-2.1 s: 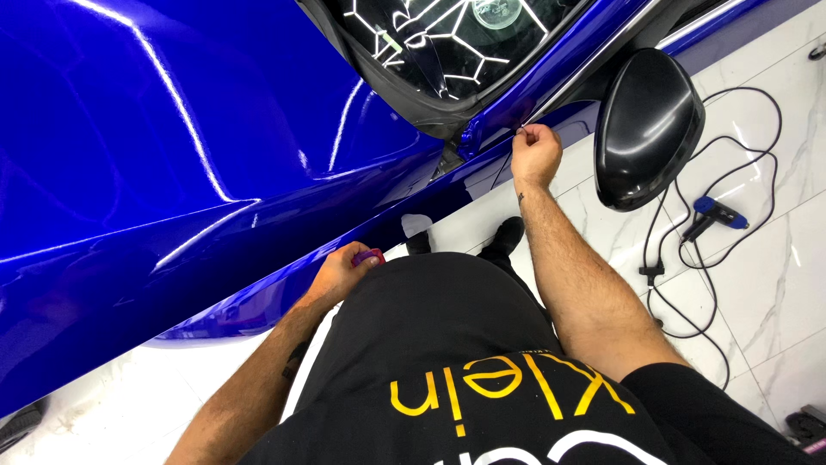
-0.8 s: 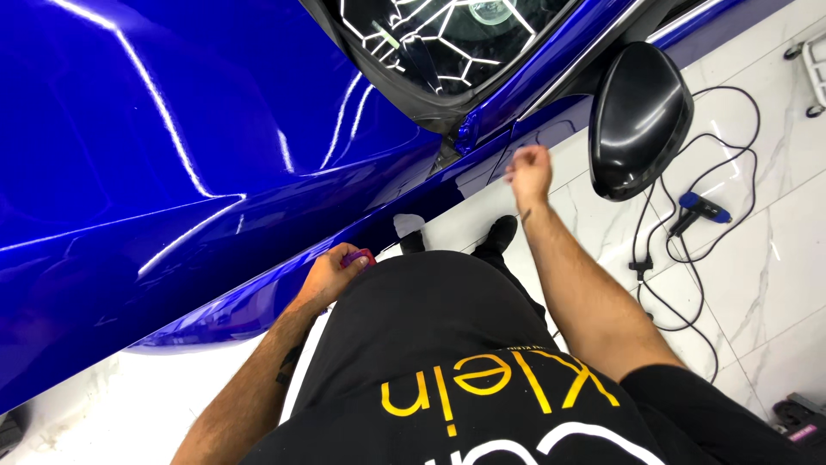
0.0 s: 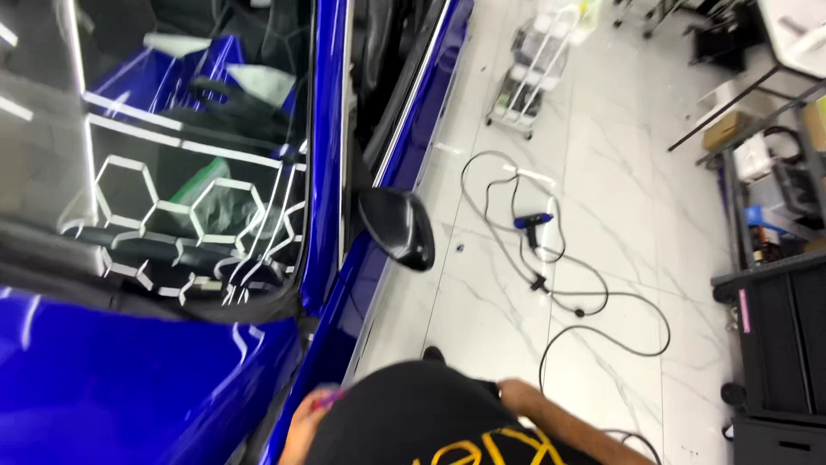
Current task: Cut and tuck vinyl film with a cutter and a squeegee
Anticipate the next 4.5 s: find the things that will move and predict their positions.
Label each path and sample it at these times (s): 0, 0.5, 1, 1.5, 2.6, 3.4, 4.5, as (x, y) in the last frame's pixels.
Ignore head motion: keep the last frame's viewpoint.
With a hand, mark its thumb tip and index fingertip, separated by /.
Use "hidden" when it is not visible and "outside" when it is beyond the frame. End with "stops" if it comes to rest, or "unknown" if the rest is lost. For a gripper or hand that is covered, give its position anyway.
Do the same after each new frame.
red and purple squeegee: (328, 398) (292, 444) (278, 439) (265, 435) (327, 293) (329, 268) (363, 363)
black and red cutter knife: hidden (575, 340) (470, 337) (399, 337) (407, 325) (413, 324) (377, 304)
left hand: (334, 403)/(335, 390) (272, 403)/(275, 421) (282, 404)/(270, 432) (279, 413)/(258, 434) (326, 290)/(317, 297) (327, 261)/(319, 264) (364, 367)/(360, 360)
right hand: (491, 410)/(492, 402) (588, 348)/(584, 349) (472, 352)/(483, 353) (404, 341)/(396, 343) (409, 334)/(410, 346) (415, 332)/(417, 344) (382, 316)/(380, 292)

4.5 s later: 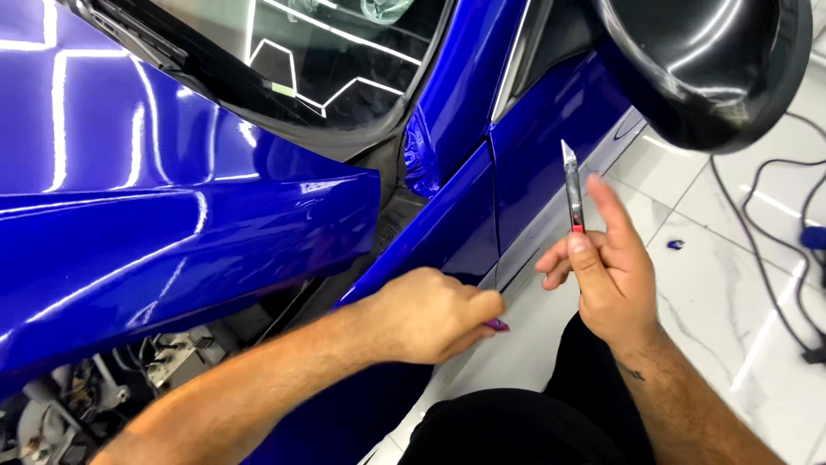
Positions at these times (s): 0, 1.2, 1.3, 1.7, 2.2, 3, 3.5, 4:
black and red cutter knife: (574, 207) (498, 197) (497, 196) (497, 194) (499, 194) (545, 120) (537, 116) (533, 108)
left hand: (495, 333)/(492, 315) (444, 329)/(459, 329) (447, 330)/(463, 329) (443, 328)/(458, 330) (440, 328)/(455, 332) (423, 322)/(442, 329) stops
right hand: (579, 239)/(591, 182) (488, 176)/(489, 154) (487, 174)/(489, 154) (485, 171)/(489, 151) (484, 171)/(490, 149) (502, 123)/(504, 124) (495, 117)/(498, 121) (488, 115)/(498, 119)

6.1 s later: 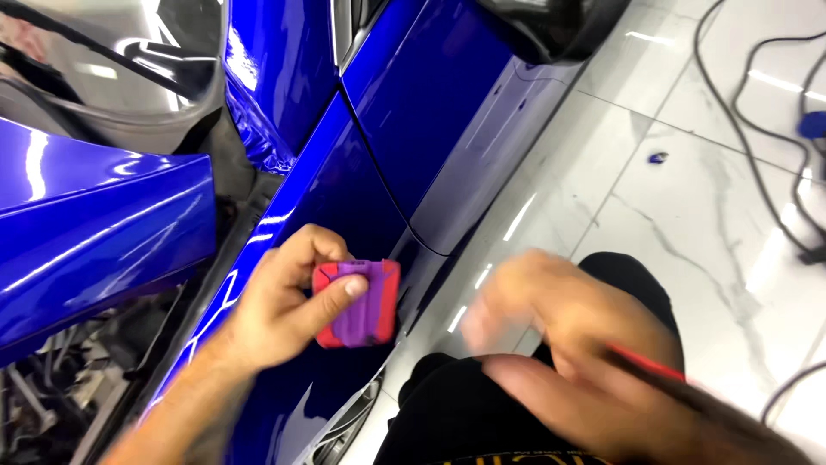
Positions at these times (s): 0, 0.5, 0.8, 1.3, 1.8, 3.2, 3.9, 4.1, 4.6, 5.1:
red and purple squeegee: (356, 304) (429, 357) (443, 398) (420, 386) (379, 230) (340, 101) (335, 89) (327, 83) (422, 154) (406, 125)
black and red cutter knife: (639, 364) (543, 323) (486, 305) (423, 302) (226, 280) (200, 335) (206, 352) (209, 342) (181, 377) (334, 319)
left hand: (364, 293)/(349, 280) (423, 318)/(444, 323) (495, 335)/(495, 360) (442, 322)/(443, 327) (258, 260)/(264, 239) (199, 346)/(226, 334) (209, 347)/(217, 349) (209, 352)/(231, 340) (213, 375)/(234, 354) (361, 327)/(374, 313)
right hand: (547, 377)/(606, 376) (526, 303)/(507, 291) (491, 304)/(457, 266) (474, 320)/(471, 311) (399, 227)/(410, 206) (327, 104)/(336, 56) (332, 103)/(332, 49) (327, 103)/(323, 48) (420, 161)/(450, 89) (409, 132)/(419, 68)

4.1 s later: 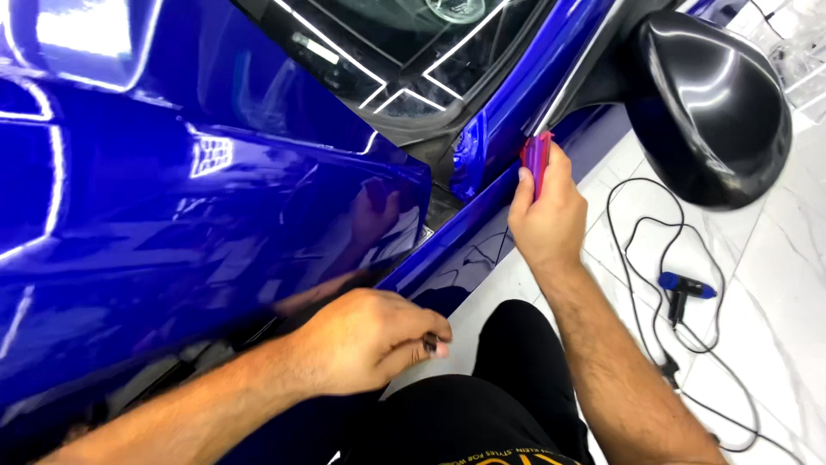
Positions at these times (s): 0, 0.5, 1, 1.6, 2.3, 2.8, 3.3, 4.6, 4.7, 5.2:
red and purple squeegee: (536, 163) (588, 237) (595, 216) (591, 302) (570, 178) (545, 154) (526, 169) (504, 177) stops
black and red cutter knife: (430, 344) (416, 372) (535, 347) (552, 326) (548, 313) (554, 313) (550, 294) (561, 326) (560, 325) (554, 319)
left hand: (444, 352)/(448, 346) (453, 375)/(457, 359) (558, 358)/(553, 349) (584, 318)/(577, 317) (567, 324)/(555, 320) (561, 325)/(545, 329) (554, 308)/(539, 313) (547, 338)/(524, 332) (546, 337)/(519, 330) (543, 332)/(516, 328)
right hand: (527, 175)/(547, 141) (591, 243)/(622, 204) (599, 222)/(616, 184) (589, 311)/(592, 303) (586, 178)/(589, 138) (549, 149)/(549, 122) (534, 158)/(535, 147) (517, 162)/(510, 164) (516, 162)/(508, 164) (505, 170)/(513, 166)

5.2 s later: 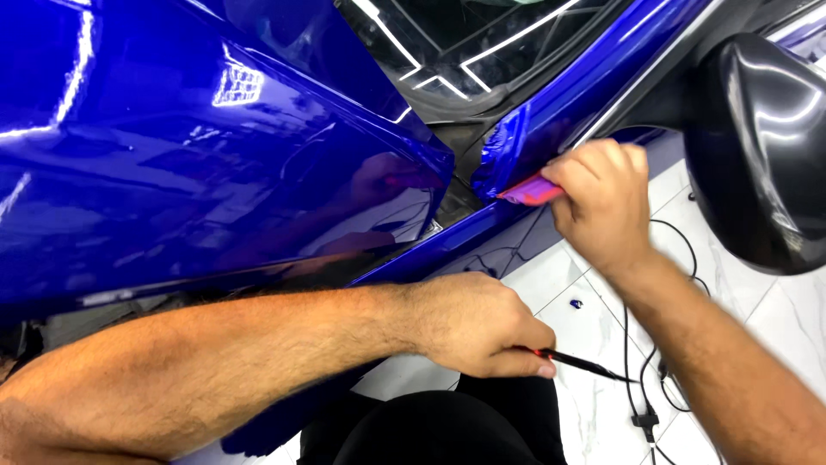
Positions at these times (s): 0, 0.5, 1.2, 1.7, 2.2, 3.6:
red and purple squeegee: (533, 191) (531, 198) (629, 224) (633, 206) (524, 360) (522, 367)
black and red cutter knife: (565, 359) (563, 354) (560, 337) (545, 354) (541, 362) hidden
left hand: (551, 372)/(519, 359) (547, 369)/(519, 355) (547, 360)/(511, 349) (550, 374)/(519, 365) (554, 370)/(544, 371) (511, 362)/(486, 365)
right hand: (541, 182)/(551, 179) (565, 172)/(561, 191) (633, 230)/(677, 187) (627, 235)/(650, 188) (539, 377)/(544, 357) (530, 371)/(513, 351)

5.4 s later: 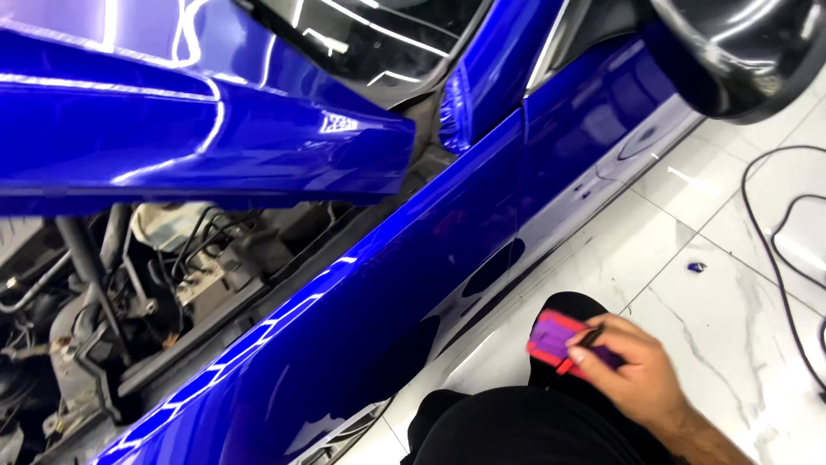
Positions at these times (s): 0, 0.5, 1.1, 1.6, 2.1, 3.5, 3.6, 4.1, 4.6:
red and purple squeegee: (568, 344) (504, 393) (530, 357) (498, 313) (499, 298) (478, 287) (478, 288) (477, 287) (486, 292)
black and red cutter knife: (580, 350) (540, 391) (522, 351) hidden hidden (469, 291) (469, 290) (470, 292) (475, 295)
blue tucking stick: hidden (447, 300) (541, 322) (650, 268) (626, 159) (610, 107) (596, 118) (564, 106) (538, 131)
right hand: (574, 353)/(567, 346) (520, 404)/(519, 401) (572, 349)/(555, 335) (662, 340)/(623, 265) (608, 157)/(620, 148) (583, 91)/(572, 98) (575, 102)/(564, 106) (543, 96)/(534, 104) (521, 114)/(523, 107)

